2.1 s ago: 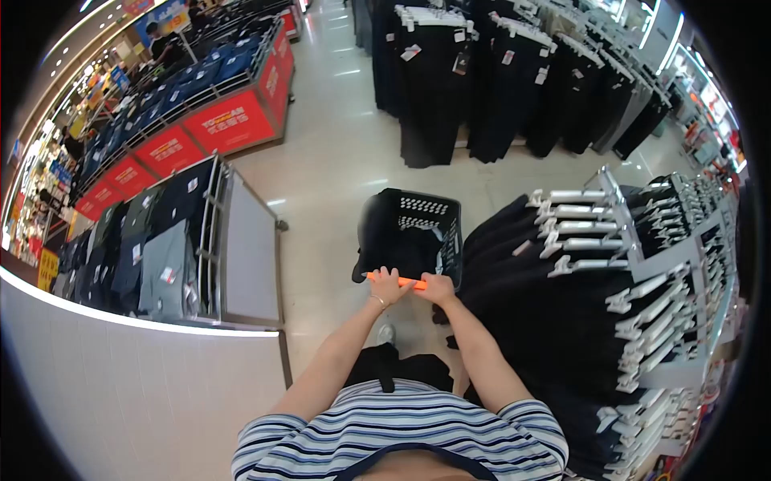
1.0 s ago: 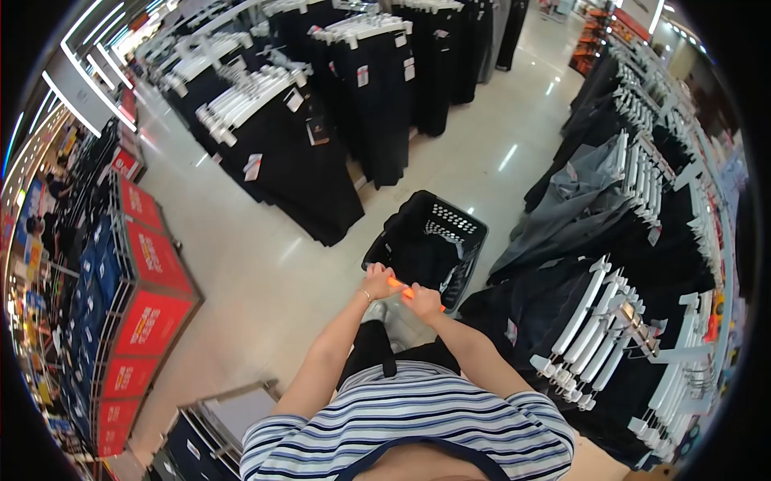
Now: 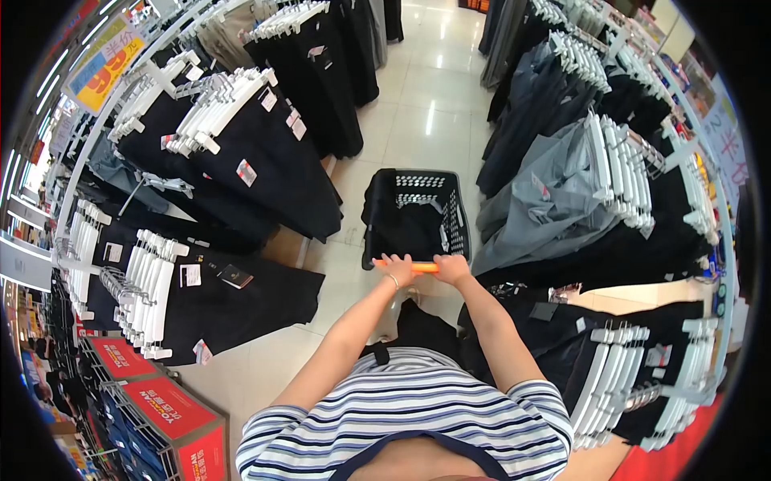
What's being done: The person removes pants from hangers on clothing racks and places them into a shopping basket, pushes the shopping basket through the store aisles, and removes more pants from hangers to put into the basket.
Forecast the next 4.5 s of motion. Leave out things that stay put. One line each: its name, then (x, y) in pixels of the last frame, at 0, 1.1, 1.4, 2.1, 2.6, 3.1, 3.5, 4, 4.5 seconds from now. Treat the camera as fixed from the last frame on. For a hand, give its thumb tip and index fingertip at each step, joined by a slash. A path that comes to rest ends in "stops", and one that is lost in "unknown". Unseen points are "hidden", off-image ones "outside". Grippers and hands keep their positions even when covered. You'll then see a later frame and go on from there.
black shopping basket with orange handle: (416, 221) (433, 109) (437, 85) (448, 48) (451, 31) (452, 16) (457, 7) outside outside
left hand: (420, 275)/(405, 260) (415, 141)/(410, 141) (423, 111)/(419, 111) (433, 69)/(430, 71) (437, 47)/(434, 49) (442, 27)/(440, 29) (449, 15)/(447, 17) (452, 7)/(449, 8) outside
right hand: (435, 269)/(439, 264) (442, 147)/(443, 145) (449, 119)/(449, 118) (455, 66)/(456, 67) (456, 45)/(457, 47) (460, 30)/(461, 31) (464, 18)/(464, 20) (466, 8)/(466, 9) outside/(465, 0)

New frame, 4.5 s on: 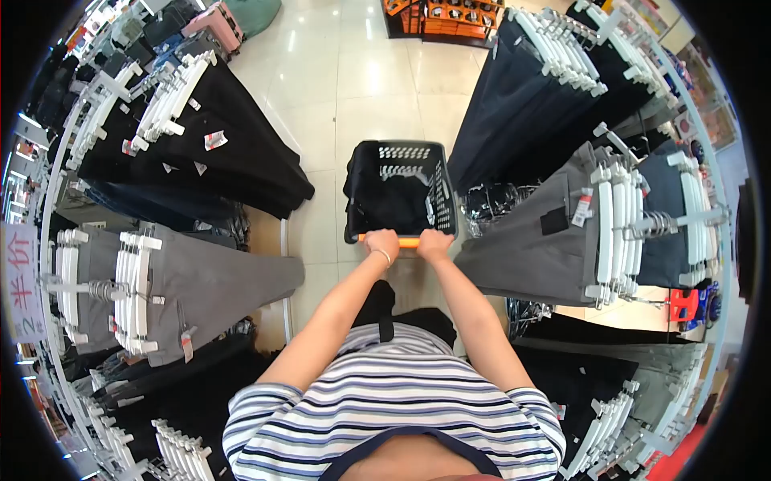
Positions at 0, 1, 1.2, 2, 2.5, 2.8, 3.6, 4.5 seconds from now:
black shopping basket with orange handle: (401, 192) (418, 78) (425, 65) (462, 39) (500, 40) (522, 47) (567, 63) (609, 103)
left hand: (389, 243)/(386, 244) (396, 106)/(393, 108) (402, 88)/(400, 90) (433, 43)/(430, 44) (468, 38)/(466, 38) (492, 42)/(490, 42) (546, 54)/(545, 55) (592, 86)/(591, 84)
right hand: (424, 245)/(425, 241) (425, 113)/(425, 113) (427, 100)/(429, 100) (444, 51)/(447, 54) (477, 44)/(481, 46) (500, 47)/(503, 49) (550, 63)/(552, 64) (592, 88)/(593, 90)

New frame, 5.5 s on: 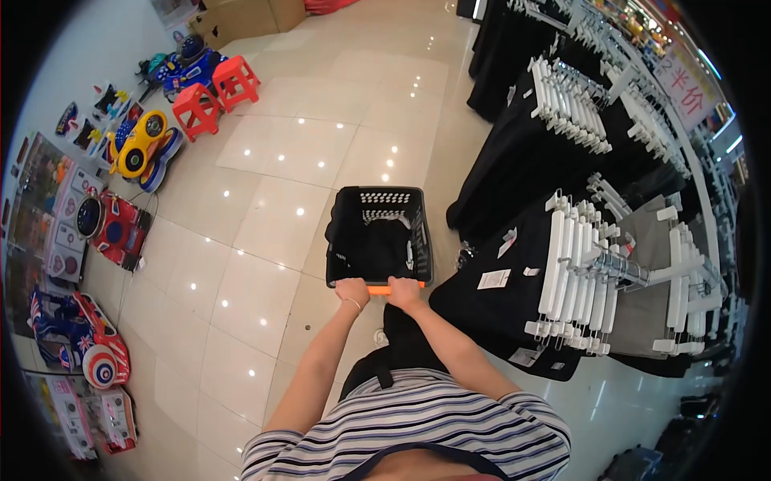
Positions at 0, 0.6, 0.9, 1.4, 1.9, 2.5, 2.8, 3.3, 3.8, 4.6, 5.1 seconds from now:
black shopping basket with orange handle: (379, 238) (395, 179) (404, 158) (414, 122) (429, 101) (445, 85) (448, 77) (452, 64) stops
black pants on white clip hanger: hidden hidden hidden hidden hidden hidden hidden (464, 66) (453, 96) (489, 28) (506, 22)
left hand: (361, 290)/(357, 290) (360, 208)/(358, 207) (368, 176)/(366, 176) (389, 129)/(386, 131) (404, 100)/(401, 101) (422, 77)/(419, 76) (429, 68)/(426, 68) (470, 71)/(465, 74) (460, 108)/(456, 110) (486, 32)/(483, 28) (497, 28)/(500, 24)
right hand: (392, 292)/(394, 286) (390, 214)/(392, 210) (395, 184)/(398, 181) (412, 134)/(414, 133) (425, 105)/(426, 104) (442, 80)/(442, 79) (448, 71)/(448, 71) (474, 58)/(473, 59) (491, 93)/(492, 97) (494, 39)/(492, 43) (515, 31)/(514, 30)

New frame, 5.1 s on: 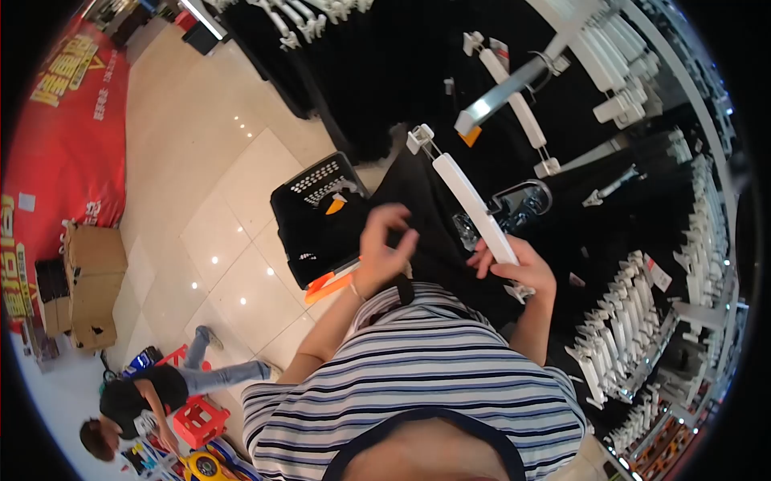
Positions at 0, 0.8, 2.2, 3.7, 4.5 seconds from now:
black pants on white clip hanger: (434, 228) (546, 279) (459, 231) (442, 168) (497, 196)
left hand: (411, 235)/(403, 216) (519, 356)/(572, 306) (394, 196)/(383, 160) (427, 120)/(430, 119) (468, 188)/(486, 189)
right hand: (495, 270)/(480, 248) (635, 304)/(617, 267) (572, 223)/(561, 236) (457, 206)/(472, 191) (492, 256)/(506, 224)

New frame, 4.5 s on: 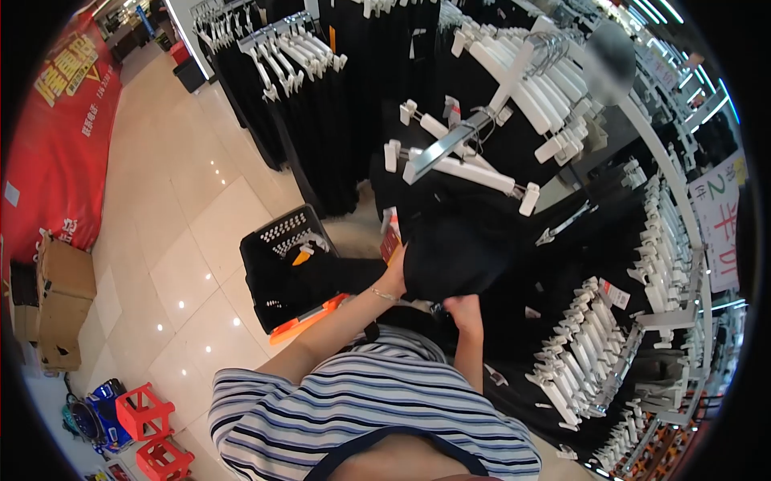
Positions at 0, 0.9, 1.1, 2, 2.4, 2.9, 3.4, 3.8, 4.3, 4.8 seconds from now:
black pants on white clip hanger: (448, 240) (463, 261) (446, 247) (421, 212) stops
black pants on white clip hanger: hidden (267, 273) (267, 273) (267, 273) (267, 273) (263, 260) (291, 282) (279, 271) (307, 252) (369, 312)
left hand: (420, 233)/(436, 234) (425, 253)/(430, 241) (402, 250)/(406, 255) (303, 296)/(301, 300) (277, 303)/(273, 300) (271, 282)/(272, 280) (307, 312)/(322, 286) (243, 271)/(279, 273) (293, 245)/(321, 244) (334, 313)/(353, 291)
right hand: (443, 293)/(456, 264) (516, 288)/(524, 272) (464, 277)/(467, 273) (409, 272)/(406, 282) (400, 284)/(397, 282) (361, 333)/(357, 327) (292, 267)/(283, 275) (288, 282)/(285, 282) (324, 320)/(318, 304) (411, 295)/(403, 282)

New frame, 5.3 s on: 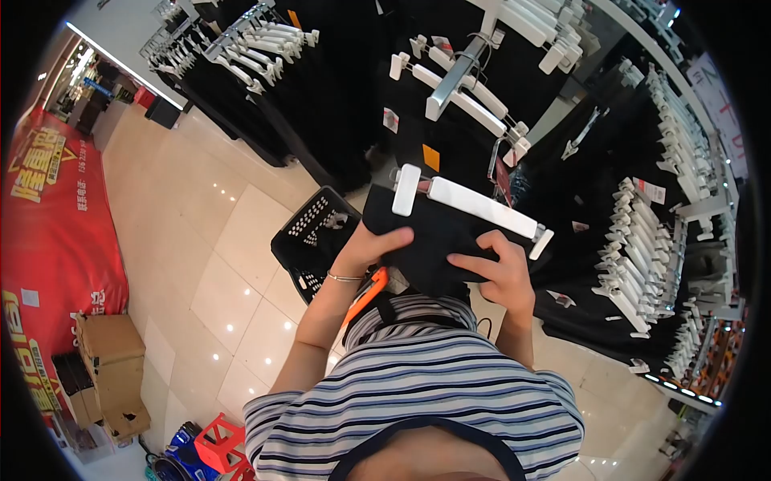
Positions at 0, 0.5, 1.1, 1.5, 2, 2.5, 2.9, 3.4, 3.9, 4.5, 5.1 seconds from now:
black pants on white clip hanger: (431, 247) (434, 246) (506, 265) (501, 264) (484, 261) (546, 275) (637, 344) (576, 297) (505, 264) (465, 223) (425, 172)
left hand: (413, 229)/(419, 189) (456, 254)/(452, 228) (501, 234)/(505, 200) (509, 187)/(513, 154) (446, 190)/(434, 165) (528, 235)/(528, 195) (557, 359)/(587, 344) (511, 248)/(517, 223) (424, 177)/(421, 161) (362, 141)/(361, 136) (365, 85)/(368, 84)
right hand: (483, 274)/(458, 255) (510, 263)/(506, 220) (571, 326)/(584, 263) (588, 364)/(588, 297) (590, 333)/(585, 268) (642, 361)/(656, 296) (662, 397)/(690, 330) (664, 377)/(681, 306) (622, 317)/(615, 239) (549, 229)/(515, 169) (488, 173)/(492, 163)

